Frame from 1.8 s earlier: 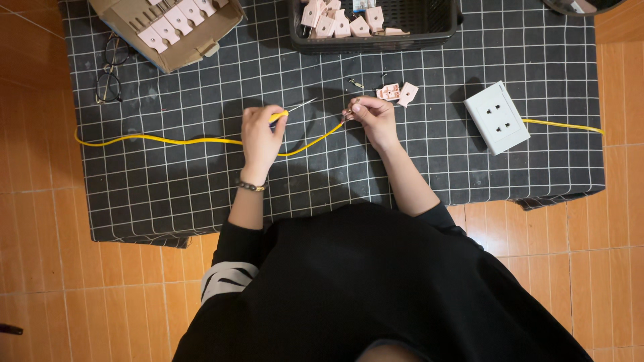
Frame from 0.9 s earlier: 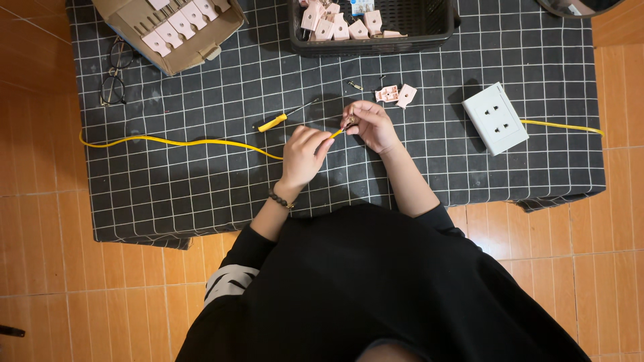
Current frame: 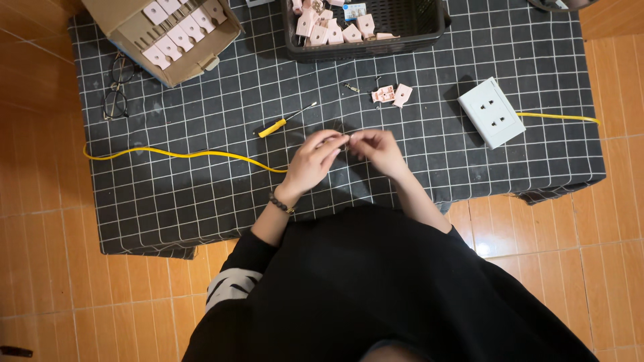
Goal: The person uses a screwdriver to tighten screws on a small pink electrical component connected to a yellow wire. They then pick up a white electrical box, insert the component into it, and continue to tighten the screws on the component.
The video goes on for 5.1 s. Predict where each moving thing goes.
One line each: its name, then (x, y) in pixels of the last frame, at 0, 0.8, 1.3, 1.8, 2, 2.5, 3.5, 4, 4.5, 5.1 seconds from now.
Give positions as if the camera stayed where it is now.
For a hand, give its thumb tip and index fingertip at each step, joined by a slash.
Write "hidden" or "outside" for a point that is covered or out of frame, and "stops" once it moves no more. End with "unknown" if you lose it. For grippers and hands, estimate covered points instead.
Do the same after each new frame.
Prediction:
yellow-handled screwdriver: (285, 121) (285, 121) (285, 121) (285, 121) (285, 121) (285, 121) (284, 126) (319, 164) (323, 166) (327, 160)
pink plug base half: (402, 95) (402, 95) (402, 95) (402, 95) (404, 98) (357, 158) (362, 152) (368, 143) stops
metal plug prong: (349, 138) hidden hidden (340, 155) (340, 154) (345, 151) (355, 144) (361, 136) stops
left hand: (337, 149)/(347, 139) (342, 148)/(346, 147) (336, 155)/(340, 153) (330, 154)/(334, 153) (330, 152)/(334, 151) (339, 152)/(344, 151) (273, 135)/(280, 119) (316, 174)/(314, 163) (320, 173)/(319, 165) (322, 167)/(327, 166)
right hand: (350, 140)/(349, 139) (338, 160)/(334, 150) (339, 156)/(338, 149) (384, 113)/(404, 79) (391, 105)/(405, 84) (350, 167)/(340, 149) (356, 151)/(349, 143) (362, 146)/(360, 133) (364, 147)/(362, 133) (365, 145)/(367, 128)

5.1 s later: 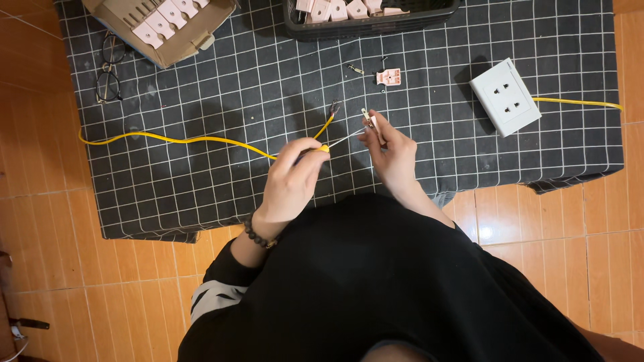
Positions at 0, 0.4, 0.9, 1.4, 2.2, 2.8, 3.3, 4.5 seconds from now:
yellow-handled screwdriver: (327, 148) (327, 151) (327, 150) (323, 143) (265, 122) stops
pink plug base half: (374, 127) (374, 126) (371, 127) (371, 124) (382, 93) (361, 71) (356, 73) (349, 141)
metal plug prong: (366, 116) (366, 114) (363, 116) (364, 113) hidden hidden hidden (342, 127)
metal plug prong: (356, 69) (356, 69) (356, 69) (356, 69) (356, 69) hidden hidden (332, 145)
left hand: (322, 155)/(327, 154) (318, 156)/(314, 144) (323, 161)/(326, 162) (319, 149)/(324, 146) (266, 125)/(266, 115) (266, 126)/(267, 116) (270, 126)/(266, 115) (319, 145)/(325, 141)
right hand: (368, 130)/(371, 112) (370, 129)/(371, 112) (368, 131)/(369, 112) (368, 128)/(370, 110) (379, 84)/(373, 81) (355, 52)/(351, 52) (353, 57)/(344, 59) (349, 135)/(335, 134)

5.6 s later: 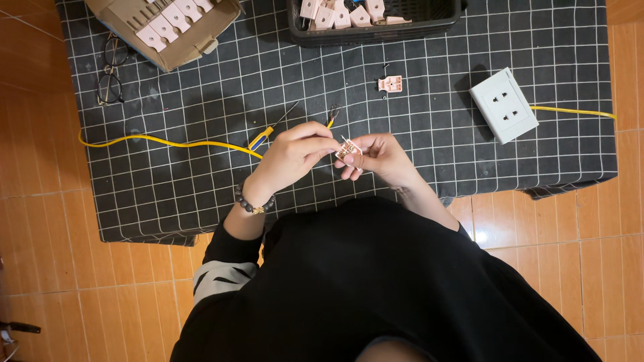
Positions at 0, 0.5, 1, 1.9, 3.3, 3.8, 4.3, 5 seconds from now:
yellow-handled screwdriver: (272, 129) (271, 130) (299, 136) (323, 150) (342, 142) (279, 97) stops
pink plug base half: (349, 153) (360, 131) (364, 127) (360, 129) (357, 130) (367, 129) (379, 136) (404, 136)
pink plug cover half: (390, 84) (390, 84) (390, 84) (390, 84) (390, 84) (390, 84) (390, 84) (378, 69)
metal plug prong: (346, 142) (360, 118) (367, 114) (362, 118) (359, 119) (369, 117) (381, 121) (391, 117)
metal plug prong: (340, 148) (350, 122) (357, 117) (352, 119) (349, 121) (360, 119) (371, 124) (381, 118)
left hand: (330, 148)/(337, 148) (269, 137)/(271, 122) (296, 146)/(295, 131) (320, 161)/(314, 154) (340, 149)/(345, 140) (271, 102)/(277, 89) (320, 96)/(326, 83) (383, 65)/(383, 55)
right hand: (342, 159)/(336, 151) (354, 132)/(349, 130) (358, 128)/(355, 122) (354, 131)/(352, 126) (352, 133)/(350, 126) (361, 131)/(356, 122) (382, 124)/(369, 125) (409, 124)/(396, 121)

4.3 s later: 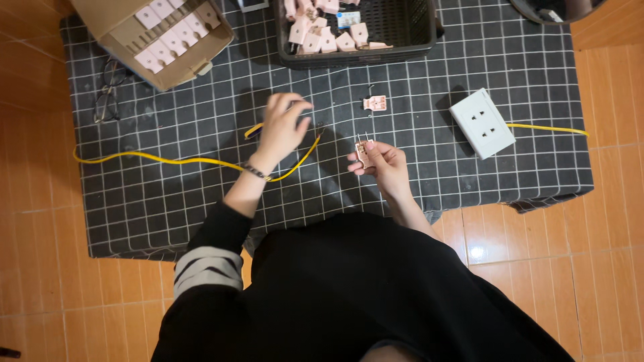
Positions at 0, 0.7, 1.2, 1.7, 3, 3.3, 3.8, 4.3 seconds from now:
pink plug base half: (365, 154) (389, 153) (377, 146) (371, 148) (386, 150) (378, 149) (365, 142) (354, 142)
pink plug cover half: (374, 103) (362, 92) (337, 106) (365, 147) (387, 147) (379, 146) (365, 141) (353, 141)
metal plug prong: (367, 140) (376, 136) (383, 133) hidden hidden hidden hidden hidden
metal plug prong: (359, 142) (368, 136) (375, 131) hidden hidden hidden hidden hidden
left hand: (310, 115)/(314, 104) (368, 88)/(368, 78) (343, 117)/(348, 97) (364, 160)/(373, 137) (376, 87)/(373, 89) (356, 95)/(355, 98) (356, 142)/(356, 138) (354, 147)/(349, 124)
right hand: (368, 142)/(356, 143) (394, 143)/(382, 140) (391, 138)/(370, 135) (380, 140)/(364, 137) (383, 144)/(376, 147) (374, 145)/(369, 149) (353, 147)/(356, 141) (343, 151)/(349, 138)

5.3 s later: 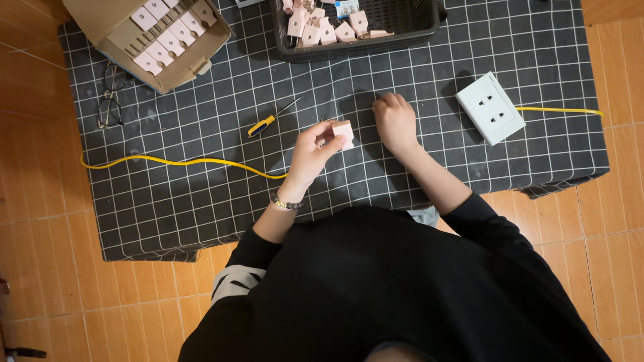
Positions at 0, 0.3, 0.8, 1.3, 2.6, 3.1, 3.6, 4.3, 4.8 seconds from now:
yellow-handled screwdriver: (274, 118) (274, 118) (274, 118) (270, 124) (323, 166) (321, 165) stops
pink plug base half: (343, 135) (344, 135) (340, 139) (355, 128) (373, 133) stops
pink plug cover half: (342, 134) (344, 134) (340, 138) (356, 128) (369, 134) stops
left hand: (347, 136)/(342, 120) (350, 136)/(346, 119) (343, 140)/(341, 122) (269, 131)/(269, 114) (320, 175)/(315, 164) (313, 170)/(315, 154) (311, 168)/(307, 148) (312, 165)/(311, 149) (314, 168)/(318, 155)
right hand: (371, 103)/(373, 102) (356, 121)/(352, 122) (350, 135)/(341, 134) (355, 132)/(351, 126) (360, 145)/(376, 137) stops

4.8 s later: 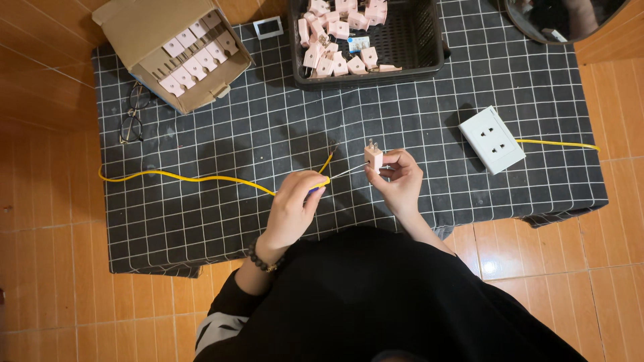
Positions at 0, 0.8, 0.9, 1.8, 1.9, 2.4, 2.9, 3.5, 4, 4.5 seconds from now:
yellow-handled screwdriver: (328, 180) (289, 153) stops
pink plug base half: (375, 158) (372, 151) (365, 156) (169, 65) (165, 59) (168, 58) (161, 58) stops
pink plug cover half: (371, 158) (369, 151) (364, 156) (169, 65) (165, 59) (168, 58) (161, 58) stops
left hand: (323, 187)/(327, 175) (287, 156)/(282, 149) (287, 155)/(282, 148) (168, 57)/(159, 47) (155, 61)/(147, 43) (163, 62)/(153, 50) (150, 62)/(137, 44) (198, 49)/(176, 29) (229, 67)/(231, 53) (352, 37)/(349, 37)
right hand: (364, 167)/(378, 162) (362, 161)/(373, 151) (358, 165)/(366, 156) (339, 170)/(335, 167) stops

